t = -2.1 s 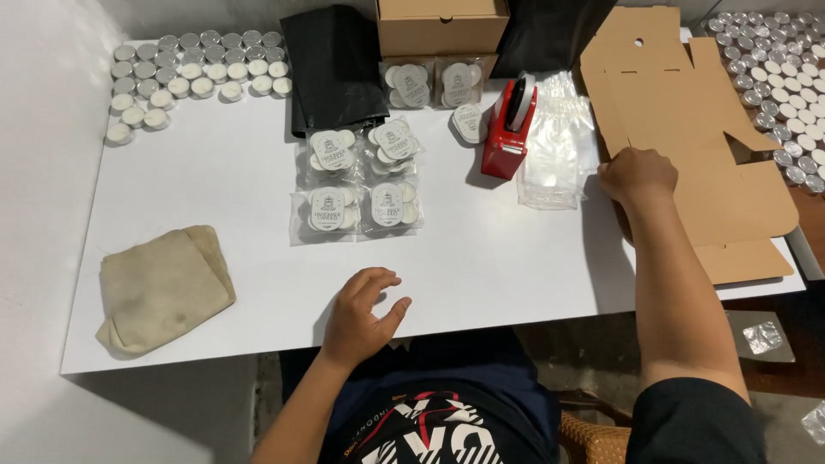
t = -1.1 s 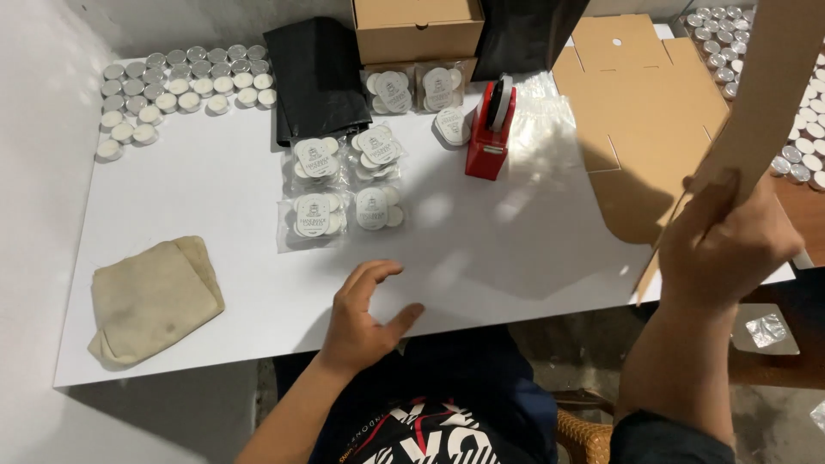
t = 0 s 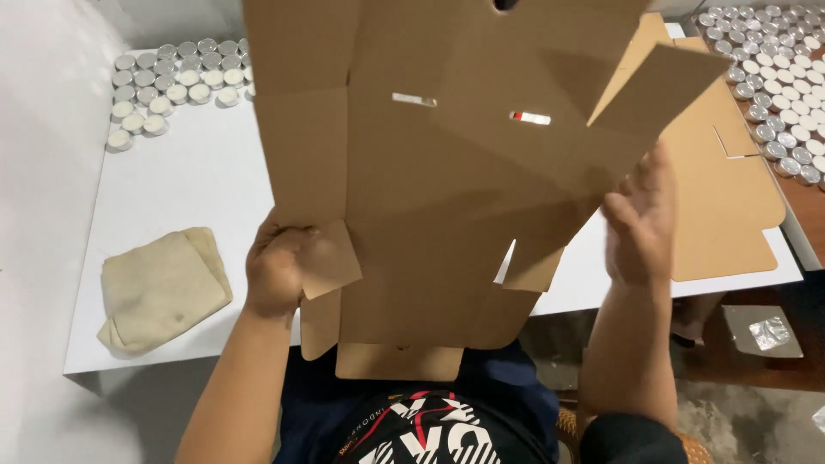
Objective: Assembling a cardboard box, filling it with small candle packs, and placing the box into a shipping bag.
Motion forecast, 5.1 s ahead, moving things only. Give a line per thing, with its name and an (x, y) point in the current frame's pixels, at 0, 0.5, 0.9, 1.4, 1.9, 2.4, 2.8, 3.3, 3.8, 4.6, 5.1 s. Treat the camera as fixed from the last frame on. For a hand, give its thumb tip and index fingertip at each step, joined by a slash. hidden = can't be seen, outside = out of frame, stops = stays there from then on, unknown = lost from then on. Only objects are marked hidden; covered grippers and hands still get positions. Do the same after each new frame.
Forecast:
brown cardboard mailer box: (445, 193) (434, 203) (425, 216) (426, 229) (424, 236) (424, 243) (421, 251) (421, 252) (510, 239) (537, 245) (493, 304)
left hand: (309, 237)/(309, 224) (368, 209)/(357, 157) (364, 170)/(339, 100) (347, 138)/(366, 116) (351, 117)/(311, 73) (325, 142)/(360, 119) (352, 160)/(367, 132) (373, 163)/(386, 112) (309, 273)/(328, 228) (399, 339)/(405, 259) (396, 300)/(368, 248)
right hand: (608, 193)/(646, 125) (537, 157)/(543, 126) (501, 175)/(510, 132) (509, 137)/(489, 125) (504, 120)/(478, 103) (560, 143)/(487, 111) (488, 161)/(475, 133) (491, 161)/(466, 129) (634, 169)/(622, 145) (547, 109)/(501, 92) (394, 234)/(358, 204)

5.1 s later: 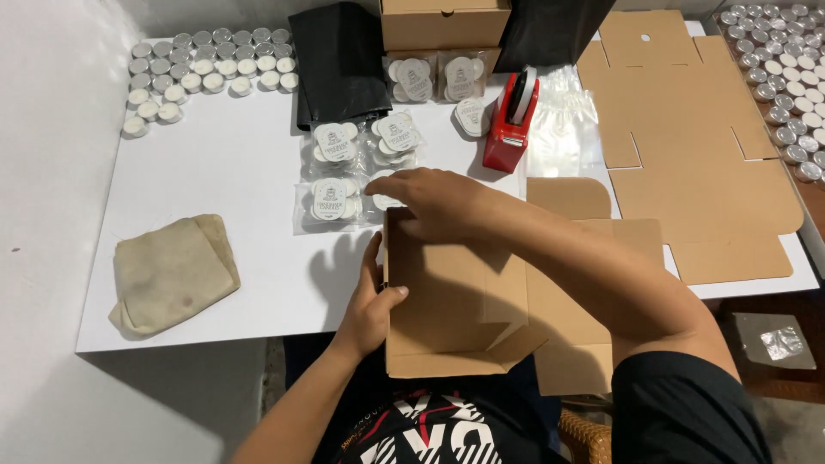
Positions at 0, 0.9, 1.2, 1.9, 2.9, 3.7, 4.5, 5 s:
bagged tealight candle pack: (384, 200) (384, 200) (384, 200) (392, 188) (403, 162) (410, 261) (410, 257) (411, 264)
left hand: (405, 289)/(379, 237) (382, 296)/(387, 260) (392, 284)/(386, 250) (391, 280)/(375, 250) stops
right hand: (406, 223)/(371, 192) (608, 255)/(657, 247) (632, 237)/(667, 221) (393, 186)/(432, 170) (414, 170)/(415, 152) (425, 265)/(409, 234) (427, 280)/(424, 242) (431, 283)/(421, 254)

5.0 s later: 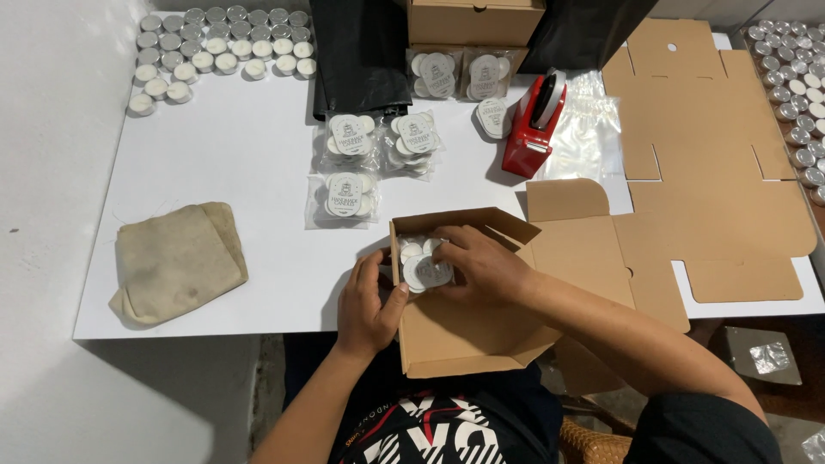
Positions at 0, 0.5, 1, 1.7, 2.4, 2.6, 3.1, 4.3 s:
brown cardboard mailer box: (509, 303) (509, 285) (511, 279) (510, 291) stops
bagged tealight candle pack: (425, 268) (435, 324) (430, 329) stops
bagged tealight candle pack: (415, 247) (415, 247) (415, 247) (420, 265) (422, 264) (422, 264) (422, 264) hidden
bagged tealight candle pack: (344, 196) (344, 196) (344, 196) (344, 196) (349, 192) (350, 192) (342, 186) (424, 260)
bagged tealight candle pack: hidden hidden hidden hidden hidden hidden (350, 206) (372, 221)
left hand: (403, 285)/(388, 255) (404, 285)/(386, 255) (402, 285)/(388, 254) (402, 285)/(389, 255) (367, 201)/(315, 171) (362, 203)/(315, 175) (349, 195)/(329, 177) (378, 219)/(347, 205)
right hand: (442, 287)/(434, 258) (451, 356)/(450, 313) (464, 343)/(452, 313) (454, 328)/(443, 257) (462, 295)/(449, 249) (464, 290)/(451, 246) (466, 284)/(453, 243) (436, 252)/(446, 230)

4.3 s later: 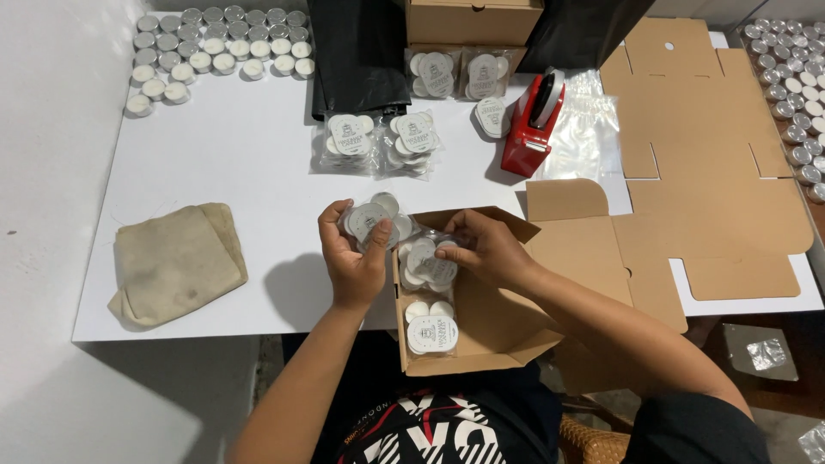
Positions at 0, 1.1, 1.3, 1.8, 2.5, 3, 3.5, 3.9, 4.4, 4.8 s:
bagged tealight candle pack: (375, 223) (425, 240) (438, 247) (434, 327) stops
bagged tealight candle pack: (412, 131) (412, 131) (412, 131) (412, 131) (412, 131) (412, 131) (412, 131) (413, 131) (417, 128) (442, 145)
left hand: (380, 221)/(349, 207) (418, 244)/(404, 217) (427, 257)/(413, 225) (400, 256)/(390, 234) (396, 256)/(389, 236) (397, 257)/(388, 237) stops
right hand: (438, 254)/(448, 232) (438, 273)/(426, 229) (454, 261)/(448, 242) (444, 314)/(445, 292) (453, 304)/(454, 300) (453, 279)/(462, 238) (458, 199)/(461, 189) (410, 145)/(428, 106) (411, 147)/(429, 94) (443, 136)/(455, 86)

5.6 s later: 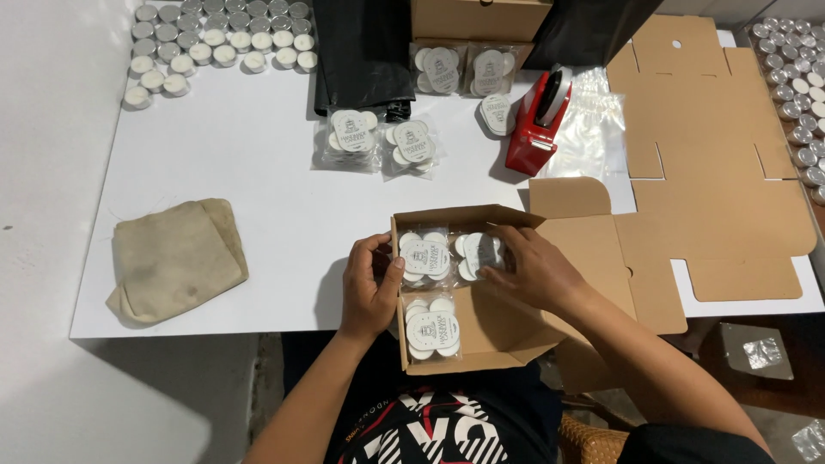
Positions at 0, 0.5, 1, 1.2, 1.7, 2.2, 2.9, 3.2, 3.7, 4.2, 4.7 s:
bagged tealight candle pack: (478, 254) (481, 254) (470, 250) (469, 249) (468, 249) (466, 242) stops
bagged tealight candle pack: (411, 142) (411, 142) (411, 142) (411, 142) (411, 142) (409, 139) (441, 114) (484, 258) (473, 251) (470, 251) (486, 254)
right hand: (484, 272)/(493, 233) (476, 283)/(481, 232) (479, 279)/(488, 242) (484, 274)/(487, 236) (489, 257)/(485, 230) (407, 159)/(439, 135) (466, 115)/(469, 113) (501, 240)/(493, 232) (480, 234)/(487, 226) (477, 257)/(479, 233) (436, 172)/(441, 136)

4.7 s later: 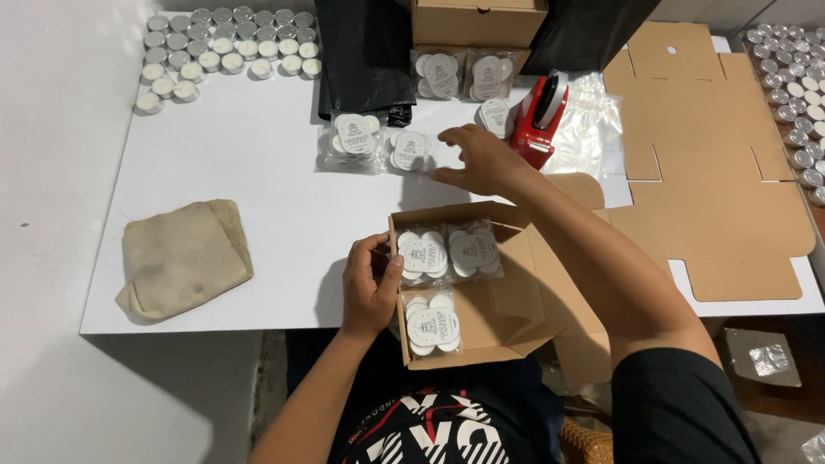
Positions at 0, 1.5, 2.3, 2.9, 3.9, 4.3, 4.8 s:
brown cardboard mailer box: (508, 286) (514, 289) (497, 271) (495, 266) (494, 271) (497, 268) (498, 265)
bagged tealight candle pack: (473, 249) (473, 249) (466, 261) (461, 268) (455, 232) stops
bagged tealight candle pack: (411, 151) (484, 182) (527, 289) (512, 279) (483, 282) (471, 283) (475, 294)
left hand: (397, 254)/(388, 240) (394, 249)/(393, 205) (387, 234)/(376, 196) stops
right hand: (437, 173)/(442, 140) (489, 182)/(496, 141) (488, 264)/(498, 264) (478, 255)/(481, 236) (471, 271)/(464, 231) (460, 273)/(462, 251) (497, 289)/(488, 260)

